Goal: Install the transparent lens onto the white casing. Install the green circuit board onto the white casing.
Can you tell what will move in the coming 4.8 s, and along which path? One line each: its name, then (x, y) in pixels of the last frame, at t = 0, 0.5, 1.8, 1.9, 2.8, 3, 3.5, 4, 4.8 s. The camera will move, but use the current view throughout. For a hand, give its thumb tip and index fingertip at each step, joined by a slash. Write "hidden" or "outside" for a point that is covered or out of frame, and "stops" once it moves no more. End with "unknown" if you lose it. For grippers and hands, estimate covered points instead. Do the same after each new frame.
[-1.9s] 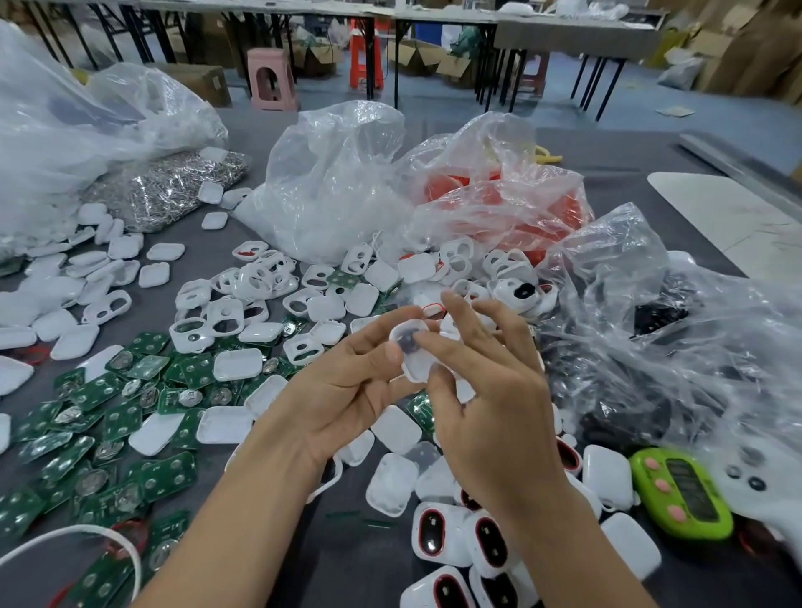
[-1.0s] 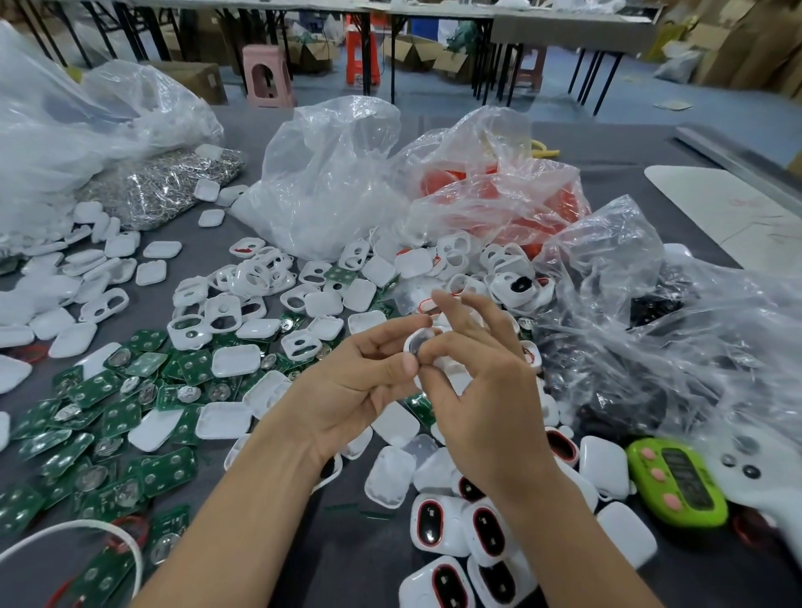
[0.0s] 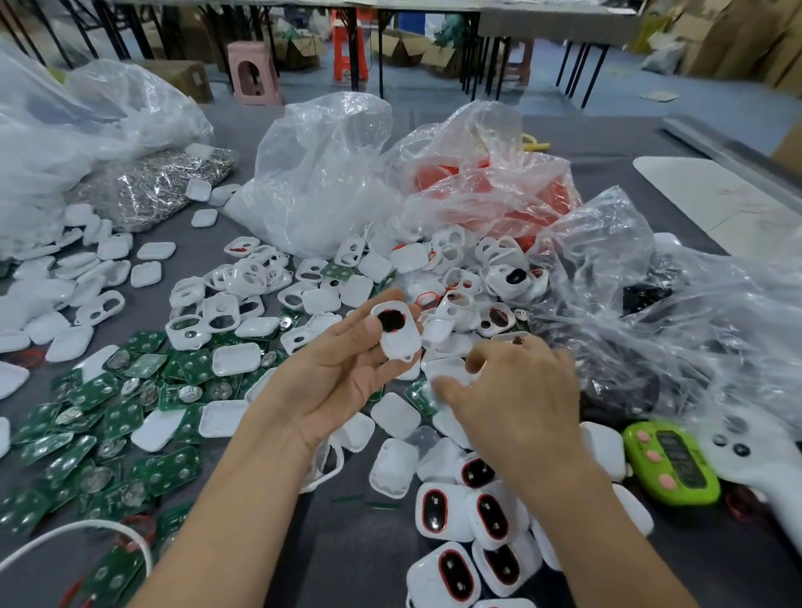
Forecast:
white casing with black window: (397, 330) (404, 334) (431, 370) (429, 365) (426, 354) (401, 332) (291, 291) (295, 291) (311, 300)
transparent lens: hidden hidden (432, 360) (430, 356) (426, 344) (401, 326) (288, 285) (292, 284) (308, 293)
left hand: (391, 330)/(410, 301) (397, 333)/(415, 303) (435, 343)/(460, 345) (431, 339)/(457, 336) (424, 331)/(450, 323) (390, 315)/(422, 306) (272, 280)/(301, 267) (276, 279)/(306, 264) (294, 288)/(323, 276)
right hand: (431, 366)/(463, 371) (471, 358)/(470, 373) (430, 338)/(455, 355) (436, 332)/(462, 348) (429, 334)/(432, 344) (458, 317)/(448, 333) (395, 297)/(374, 297) (392, 303)/(389, 299) (416, 388)/(391, 385)

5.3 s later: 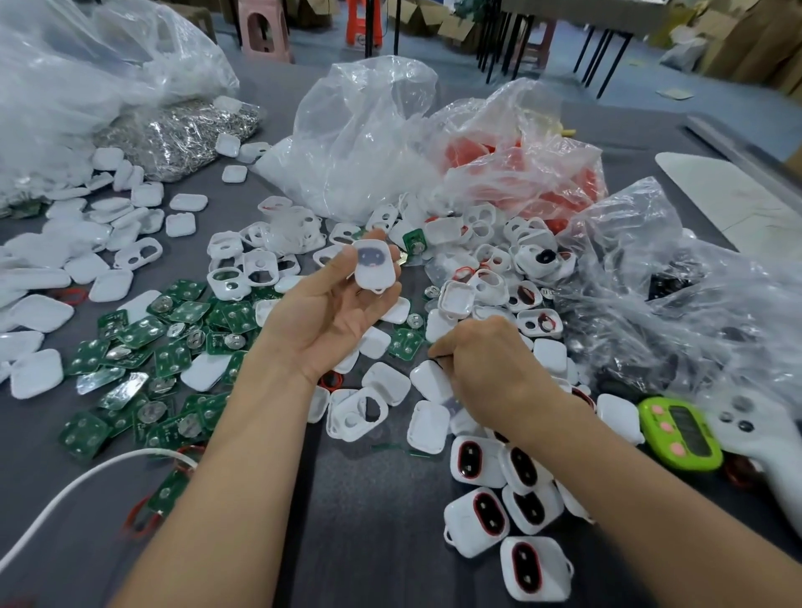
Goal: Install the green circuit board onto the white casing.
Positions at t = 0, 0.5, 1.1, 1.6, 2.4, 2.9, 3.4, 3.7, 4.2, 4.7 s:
white casing with black window: (373, 265) (377, 266) (373, 265) (444, 301) (466, 326) (468, 327) (470, 322) (470, 312) (472, 317) (476, 331)
transparent lens: (372, 258) (374, 260) (371, 257) (444, 294) hidden hidden hidden hidden hidden hidden
green circuit board: hidden hidden (411, 332) (479, 299) (474, 320) (474, 324) (472, 319) (471, 309) (473, 314) (476, 327)
left hand: (357, 251)/(386, 244) (360, 251)/(390, 242) (357, 250)/(386, 240) (439, 283)/(463, 275) (466, 301)/(487, 298) (469, 304)/(490, 303) (467, 299)/(494, 300) (467, 292)/(491, 286) (477, 298)/(495, 287) (471, 325)/(496, 306)
right hand: (456, 348)/(426, 349) (458, 356)/(430, 356) (419, 322)/(402, 323) (487, 292)/(493, 285) (480, 303)/(481, 304) (480, 307)/(478, 307) (478, 301)/(482, 293) (509, 285)/(502, 274) (481, 310)/(475, 287) (483, 327)/(471, 306)

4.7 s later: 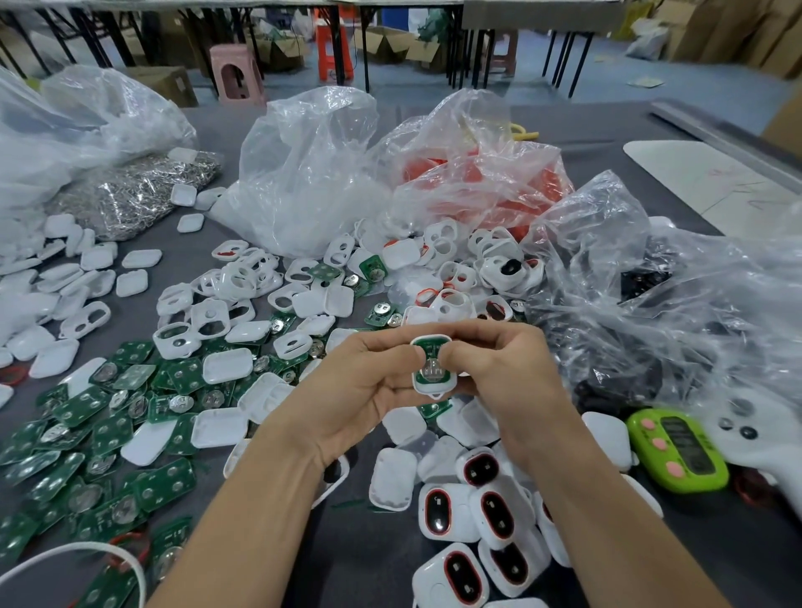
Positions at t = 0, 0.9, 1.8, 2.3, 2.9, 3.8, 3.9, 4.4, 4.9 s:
white casing with black window: (432, 365) (437, 358) (430, 362) (422, 363) (416, 365) (414, 363) (417, 363) (414, 357) (420, 343)
green circuit board: (432, 361) (437, 354) (431, 358) (424, 359) (417, 361) (416, 360) (418, 360) (416, 353) (420, 339)
left hand: (426, 360)/(453, 334) (428, 358)/(454, 329) (421, 365)/(451, 335) (425, 363)/(443, 335) (421, 365)/(443, 338) (420, 361)/(437, 336) (423, 362)/(437, 338) (418, 354)/(430, 330) (420, 365)/(434, 318)
right hand: (439, 360)/(424, 338) (441, 345)/(431, 329) (431, 371)/(421, 336) (424, 367)/(413, 337) (423, 373)/(411, 333) (425, 365)/(418, 332) (426, 365)/(424, 332) (421, 363)/(417, 323) (434, 347)/(445, 313)

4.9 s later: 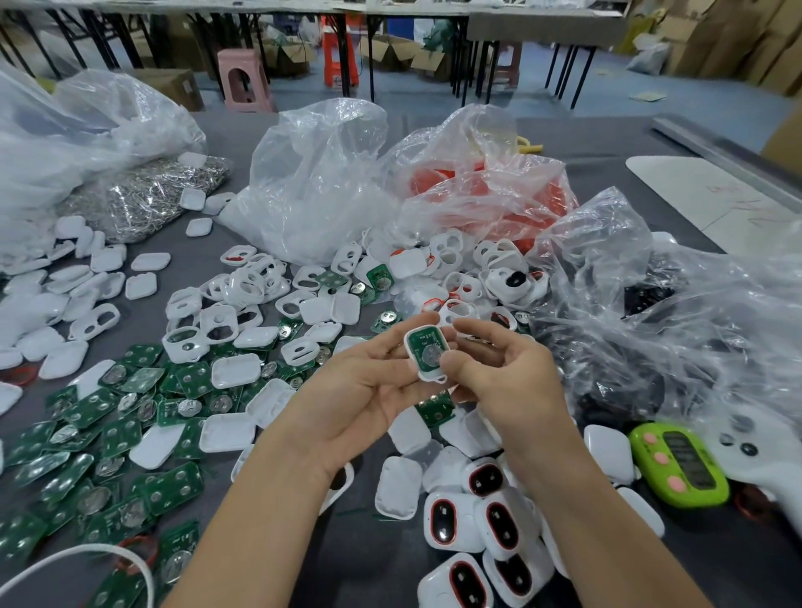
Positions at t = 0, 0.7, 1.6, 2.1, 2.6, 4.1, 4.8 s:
white casing with black window: (427, 352) (424, 350) (428, 353) (428, 356) (428, 355) (388, 331) (395, 335)
green circuit board: (427, 349) (424, 348) (430, 349) (429, 352) (429, 351) (387, 327) (396, 331)
left hand: (428, 374)/(442, 328) (427, 371)/(442, 321) (429, 369)/(447, 321) (428, 371)/(448, 324) (429, 370)/(449, 323) (391, 350)/(407, 298) (399, 351)/(416, 301)
right hand: (442, 356)/(453, 323) (437, 360)/(431, 332) (439, 365)/(433, 339) (440, 367)/(431, 345) (436, 368)/(430, 344) (404, 347)/(393, 324) (406, 355)/(396, 329)

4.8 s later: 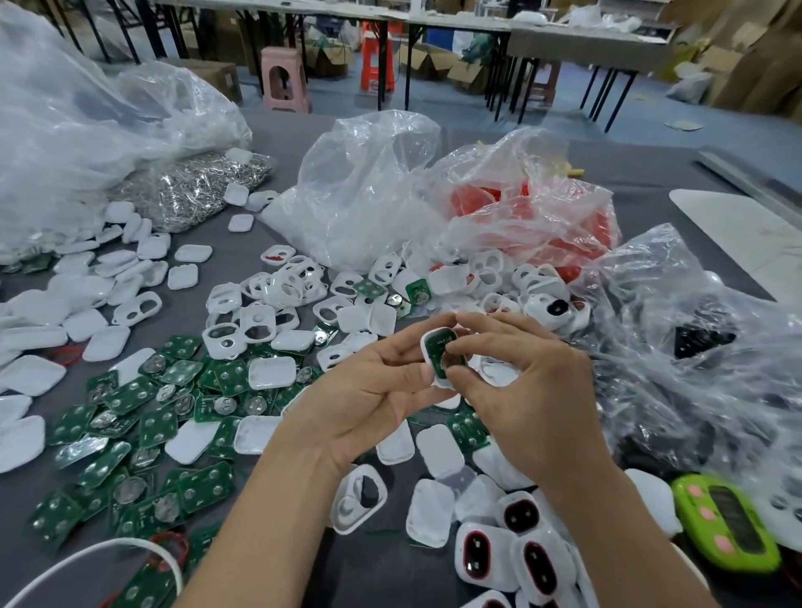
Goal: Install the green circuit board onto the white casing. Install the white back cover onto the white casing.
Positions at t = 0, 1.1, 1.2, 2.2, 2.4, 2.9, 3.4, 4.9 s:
white casing with black window: (440, 356) (439, 352) (439, 349) (427, 347) (446, 359) (445, 356) (449, 350) (471, 372)
green circuit board: (441, 352) (440, 348) (439, 345) (420, 342) (439, 355) (443, 351) (447, 346) hidden
white back cover: (499, 372) (499, 372) (493, 370) (445, 352) (460, 361) (450, 354) (467, 348) (472, 368)
left hand: (448, 375)/(461, 323) (442, 368)/(460, 321) (436, 364)/(454, 316) (430, 368)/(446, 314) (450, 385)/(463, 328) (464, 391)/(456, 335) (456, 377)/(463, 322) (462, 358)/(473, 332)
right hand: (449, 377)/(443, 350) (450, 363)/(450, 336) (465, 333)/(464, 313) (459, 343)/(453, 335) (473, 346)/(472, 331) (453, 355)/(450, 335) (470, 376)/(475, 335) (478, 369)/(485, 360)

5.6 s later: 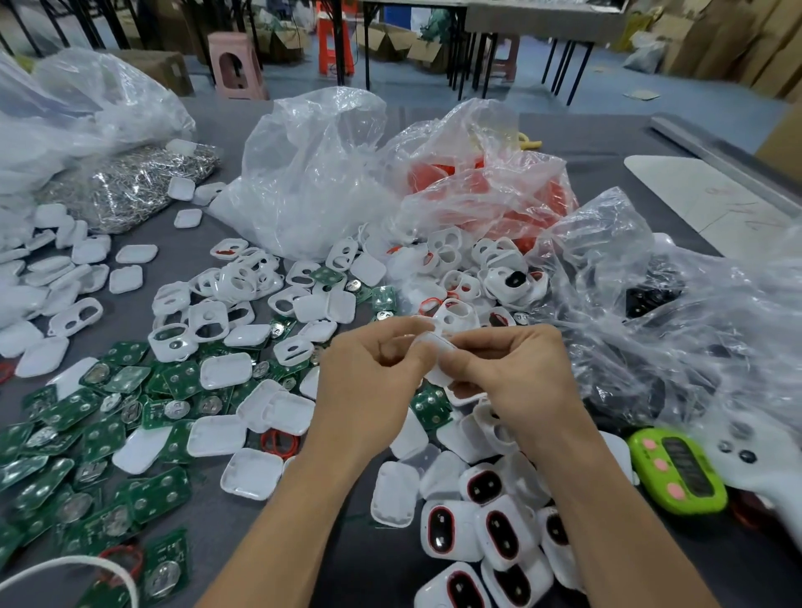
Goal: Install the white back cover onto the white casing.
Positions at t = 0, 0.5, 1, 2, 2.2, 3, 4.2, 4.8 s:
white casing with black window: (436, 359) (423, 355) (421, 342) (430, 356) (435, 362) (425, 356) (423, 351) (432, 351)
white back cover: (436, 356) (424, 353) (421, 337) hidden hidden hidden hidden hidden
left hand: (438, 336)/(439, 325) (413, 333)/(419, 319) (436, 352)/(440, 315) (425, 350)/(442, 313) (425, 361)/(449, 318) (435, 345)/(436, 325) (421, 347)/(422, 355) (422, 348)/(428, 325)
right hand: (436, 354)/(441, 345) (430, 365)/(427, 338) (443, 336)/(425, 351) (433, 347)/(427, 355) (433, 353)/(422, 356) (432, 366)/(415, 354) (425, 353)/(411, 344) (426, 364)/(421, 337)

